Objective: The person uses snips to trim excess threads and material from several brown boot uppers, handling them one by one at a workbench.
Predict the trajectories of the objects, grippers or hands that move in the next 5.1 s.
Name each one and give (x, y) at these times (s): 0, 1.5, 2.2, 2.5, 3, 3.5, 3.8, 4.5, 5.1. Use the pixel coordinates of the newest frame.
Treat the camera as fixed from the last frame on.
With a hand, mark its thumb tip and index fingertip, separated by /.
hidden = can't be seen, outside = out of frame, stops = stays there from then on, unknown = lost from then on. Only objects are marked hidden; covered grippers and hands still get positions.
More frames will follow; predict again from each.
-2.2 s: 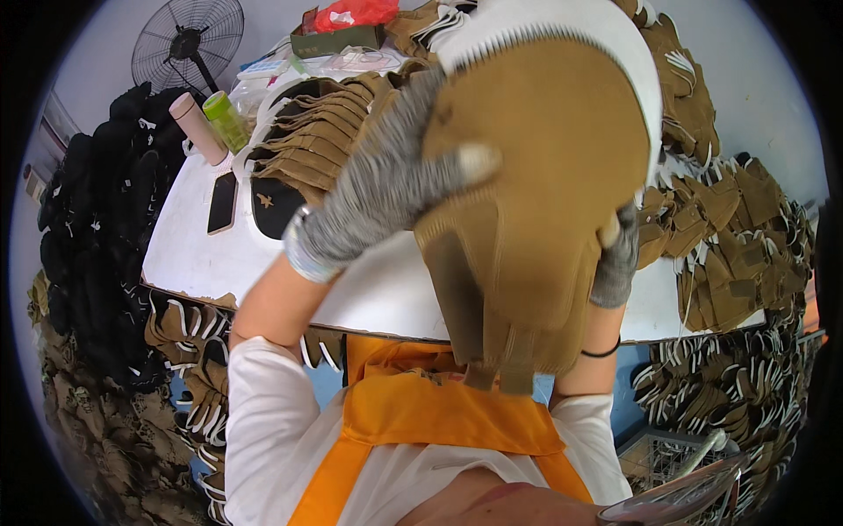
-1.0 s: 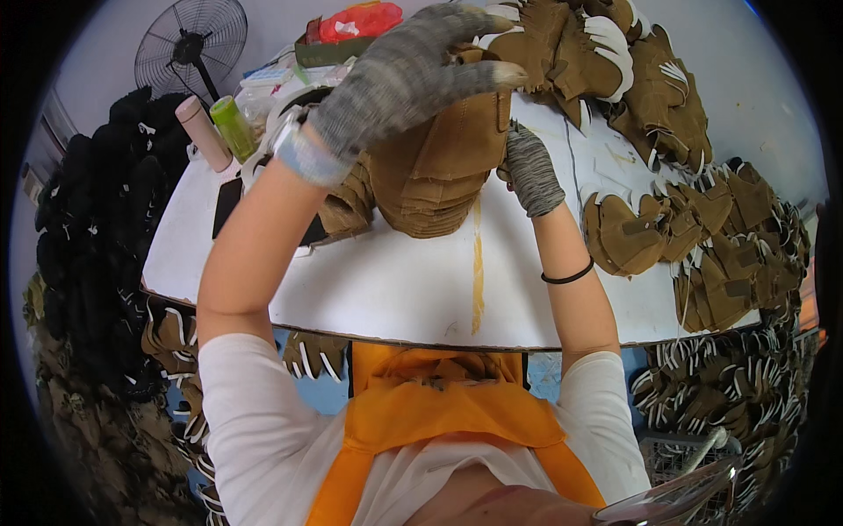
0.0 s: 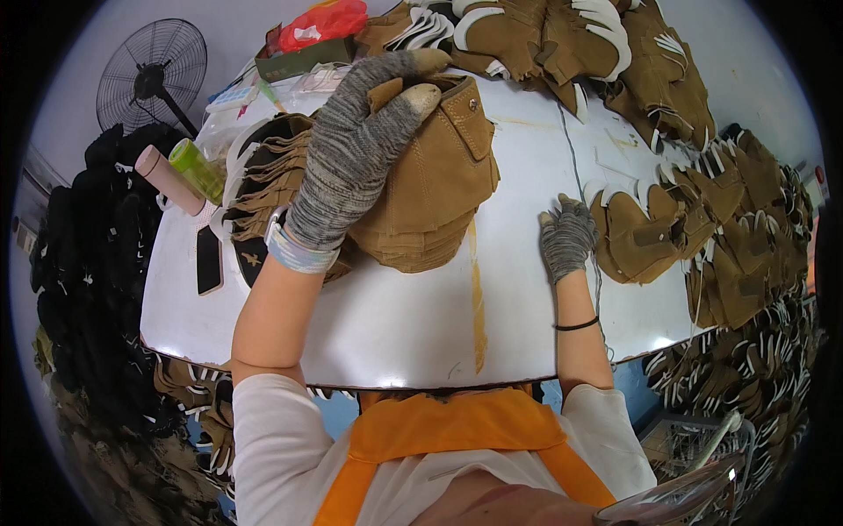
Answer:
nested stack of brown boot uppers: (424, 178) (480, 238) (482, 248) (488, 246) (486, 242) (487, 244) (488, 244) (485, 242) (478, 242)
left hand: (431, 97)/(433, 62) (453, 149)/(455, 156) (436, 356)/(440, 288) (443, 341)/(449, 303) (444, 334)/(450, 299) (437, 315)/(421, 249) (432, 297)/(413, 233) (427, 264)/(416, 229) (435, 206)/(424, 196)
right hand: (546, 217)/(555, 204) (483, 324)/(470, 313) (569, 300)/(575, 273) (574, 285)/(576, 262) (570, 286)/(571, 265) (567, 285)/(569, 266) (565, 281)/(568, 265) (559, 281)/(560, 265) (550, 293)/(550, 277)

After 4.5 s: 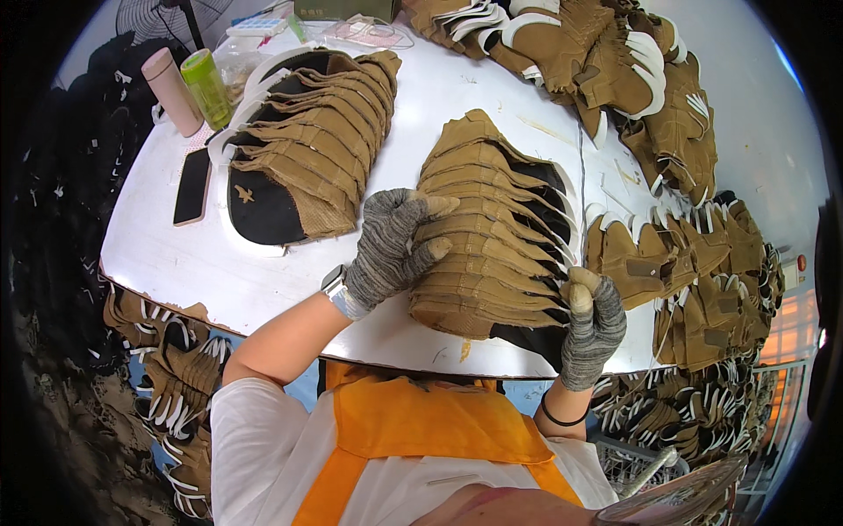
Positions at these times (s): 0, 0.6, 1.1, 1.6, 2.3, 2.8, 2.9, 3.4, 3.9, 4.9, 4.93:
nested stack of brown boot uppers: (490, 234) (486, 235) (490, 232) (487, 230) (488, 212) (499, 220) stops
nested stack of brown boot uppers: (310, 147) (310, 147) (310, 147) (320, 143) (363, 194) (347, 180) (342, 178) (352, 193) stops
long gray wire with looped end: (582, 191) (582, 191) (582, 191) (582, 191) (582, 191) (582, 191) (582, 191) (583, 262) (582, 231) (602, 294) (602, 295)
left hand: (450, 243)/(449, 204) (471, 186)/(459, 173) (451, 82)/(441, 67) (348, 69)/(327, 68) (389, 99)/(343, 98) (370, 91)/(346, 78) (365, 89)/(341, 78) (341, 343)/(344, 313) (305, 397)/(309, 409) (305, 404)/(301, 410) (318, 401)/(322, 412)
right hand: (576, 289)/(576, 274) (566, 298)/(567, 283) (500, 369)/(523, 313) (530, 316)/(520, 294) (531, 278)/(522, 265) (563, 348)/(580, 334) (569, 353)/(597, 343) (557, 336)/(572, 331) (569, 326)/(571, 320) (601, 381)/(590, 370) (595, 393)/(583, 381)

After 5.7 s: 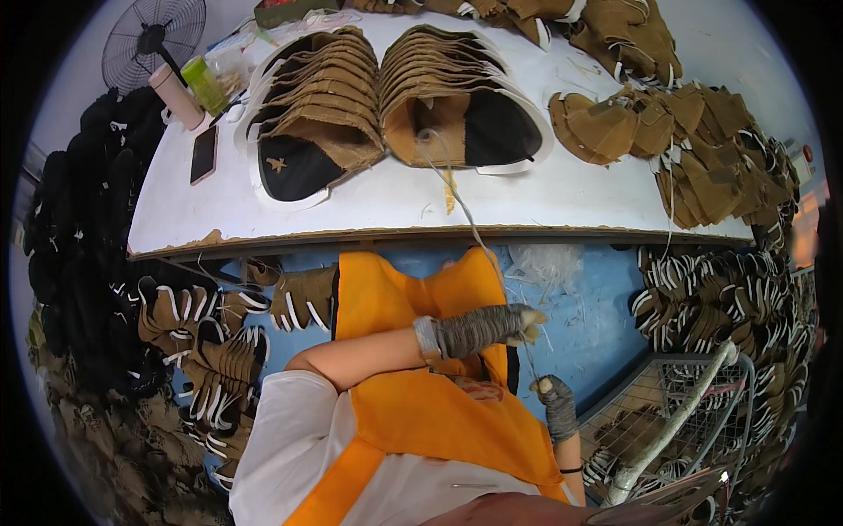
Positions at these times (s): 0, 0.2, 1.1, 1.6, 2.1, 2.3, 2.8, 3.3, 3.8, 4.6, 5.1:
nested stack of brown boot uppers: (450, 99) (450, 99) (455, 100) (459, 115) (447, 122) (449, 117) (453, 106) (449, 100) stops
long gray wire with looped end: (481, 243) (480, 246) (452, 190) (447, 181) (406, 39) (406, 39) (406, 39) (406, 39) (406, 39) (410, 52) (413, 58)
white string: (672, 204) (672, 204) (672, 204) (672, 204) (672, 204) (669, 178) (665, 158) outside (355, 71) (369, 134) (367, 138)
left hand: (513, 317)/(525, 323) (473, 240)/(479, 234) (448, 62)/(441, 48) (450, 68)/(448, 56) (429, 69)/(434, 53) unknown
right hand: (540, 385)/(533, 389) (539, 362)/(533, 374) (461, 233)/(458, 233) (456, 257)/(450, 259) (583, 220)/(576, 226) (653, 202)/(660, 201) (651, 176)/(646, 184) (453, 47)/(446, 36) (457, 234)/(443, 227) (471, 236)/(486, 233) (447, 247)/(444, 253)

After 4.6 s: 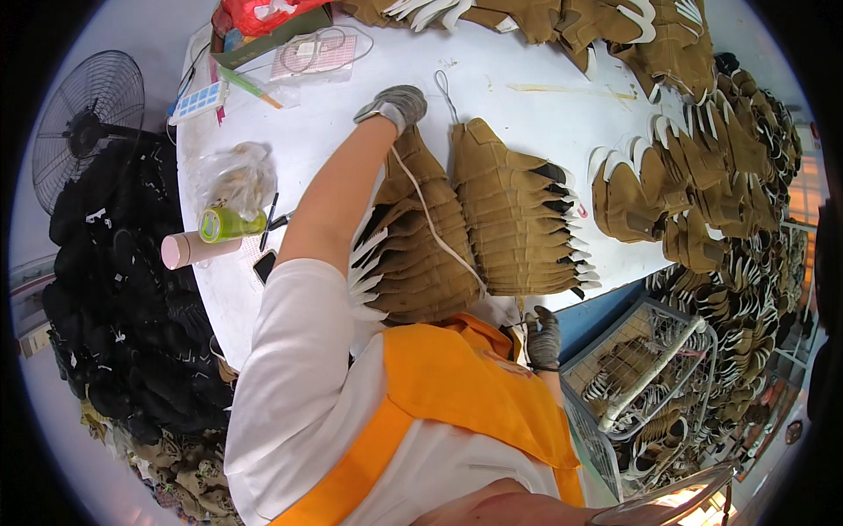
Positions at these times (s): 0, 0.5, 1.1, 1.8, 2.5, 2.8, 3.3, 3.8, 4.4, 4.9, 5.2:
long gray wire with looped end: (448, 100) (449, 101) (451, 103) (435, 104) (437, 114) (432, 111) (432, 118) (426, 119) (411, 85) (427, 96) (437, 95)
white string: (432, 224) (427, 220) (435, 203) (427, 192) (431, 199) (408, 198) (449, 199) (452, 195) (427, 200) (432, 17) (412, 56)
left hand: (420, 105)/(412, 106) (433, 96)/(427, 99) (441, 99)/(432, 95) (430, 80)/(437, 67) (445, 96)/(453, 86) (433, 95)/(448, 78) (445, 104)/(437, 98) (436, 97)/(430, 95) (439, 107)/(430, 108) (467, 12)/outside (513, 268)/(538, 224)
right hand: (529, 320)/(537, 313) (511, 321)/(507, 319) (508, 321)/(505, 315) (503, 325)/(503, 315) (506, 319)/(501, 314) (503, 320)/(499, 315) (502, 321)/(502, 314) (503, 321)/(503, 313) (500, 313)/(494, 305) (492, 307)/(487, 301) (502, 292)/(500, 283)

